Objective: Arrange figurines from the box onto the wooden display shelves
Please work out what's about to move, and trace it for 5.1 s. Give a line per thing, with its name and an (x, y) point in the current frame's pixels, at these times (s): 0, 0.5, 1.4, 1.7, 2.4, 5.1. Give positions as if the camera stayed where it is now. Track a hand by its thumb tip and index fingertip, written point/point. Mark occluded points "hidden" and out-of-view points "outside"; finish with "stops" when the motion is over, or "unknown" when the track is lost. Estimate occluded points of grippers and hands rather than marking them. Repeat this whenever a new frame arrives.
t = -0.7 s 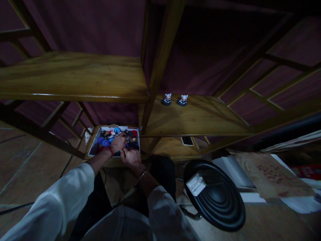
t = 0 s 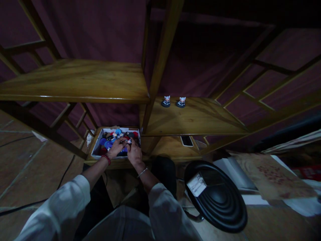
small pink-haired figurine: (129, 142) (129, 143) (138, 145) stops
left hand: (127, 142)/(128, 141) (127, 143)/(129, 145) (126, 147)/(127, 147) (129, 148)/(133, 146) (128, 143)/(129, 143) (133, 134)/(135, 135)
right hand: (129, 145)/(131, 139) (130, 145)/(129, 141) (138, 146)/(135, 142) stops

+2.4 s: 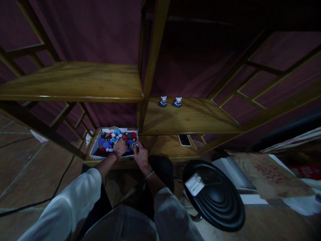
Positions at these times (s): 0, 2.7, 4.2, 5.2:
small pink-haired figurine: (136, 145) (136, 144) (160, 161) (173, 155)
round black figurine base: hidden hidden (146, 160) (164, 154)
left hand: (127, 142)/(128, 143) (131, 134)/(133, 135) (145, 156)/(145, 153) (164, 154)/(164, 148)
right hand: (136, 145)/(135, 142) (137, 146)/(135, 141) (160, 163)/(161, 155) (172, 157)/(171, 149)

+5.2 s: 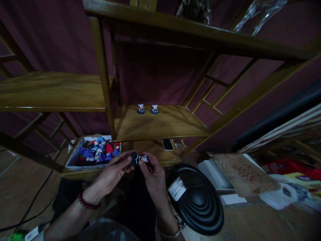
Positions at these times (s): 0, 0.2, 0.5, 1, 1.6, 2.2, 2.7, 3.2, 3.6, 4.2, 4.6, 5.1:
small pink-haired figurine: (142, 159) (142, 159) (141, 158) (138, 161) (133, 162) (133, 164) (134, 164) (135, 162) (139, 157) stops
round black figurine base: (134, 159) (134, 159) (132, 158) (129, 160) (125, 161) (125, 162) (126, 162) (127, 160) (129, 157) (131, 158) stops
left hand: (133, 158)/(135, 153) (133, 158)/(135, 153) (131, 157)/(133, 153) (127, 159)/(130, 154) (123, 161)/(126, 156) (123, 163)/(126, 156) (125, 163)/(127, 157) (124, 159)/(129, 155) (126, 158)/(131, 150) (129, 159)/(133, 149) (131, 161)/(134, 150) (131, 161)/(133, 150)
right hand: (141, 161)/(142, 154) (141, 161)/(142, 154) (139, 160)/(140, 154) (136, 162)/(137, 158) (132, 165)/(133, 161) (131, 167)/(132, 164) (132, 167)/(132, 164) (133, 165)/(133, 161) (137, 161)/(138, 156) (140, 162)/(141, 156) (140, 162)/(140, 157) (139, 162)/(137, 157)

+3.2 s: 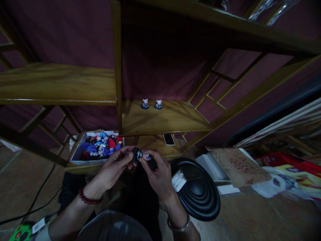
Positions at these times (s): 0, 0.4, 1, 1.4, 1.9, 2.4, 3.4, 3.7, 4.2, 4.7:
small pink-haired figurine: (144, 155) (148, 151) (150, 152) (150, 153) (149, 152) (150, 153) (149, 153) (149, 155) (148, 155) (149, 151)
left hand: (134, 153)/(137, 149) (137, 152)/(139, 144) (139, 153)/(141, 143) (141, 155)/(142, 144) (141, 154)/(141, 144) (143, 153)/(143, 145) (141, 159)/(142, 146) (142, 161)/(142, 148) (139, 160)/(140, 147) (141, 155)/(141, 144)
right hand: (142, 159)/(142, 154) (146, 154)/(146, 150) (149, 155)/(150, 150) (149, 155)/(149, 151) (148, 156)/(146, 151) (149, 156)/(147, 152) (146, 156)/(146, 151) (146, 158)/(146, 152) (146, 157)/(144, 153) (146, 154)/(144, 149)

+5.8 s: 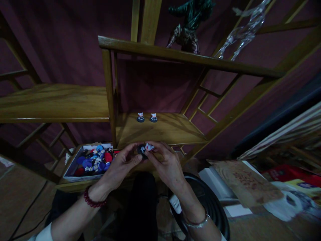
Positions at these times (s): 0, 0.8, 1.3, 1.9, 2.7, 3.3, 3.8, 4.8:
small pink-haired figurine: (147, 148) (151, 140) (154, 142) (163, 136) (171, 123) (170, 118) stops
round black figurine base: (141, 151) (147, 144) (152, 146) (159, 140) (169, 127) (169, 122) (168, 121) (167, 120)
left hand: (144, 155)/(146, 144) (153, 150)/(153, 140) (158, 151)/(158, 143) (164, 144)/(163, 136) (164, 134)/(167, 128) (174, 133)/(170, 125) stops
right hand: (147, 152)/(145, 143) (152, 144)/(149, 136) (154, 145)/(152, 139) (162, 139)/(160, 132) (170, 125)/(167, 120) (171, 120)/(168, 116) (169, 118)/(167, 115) (168, 118)/(166, 115)

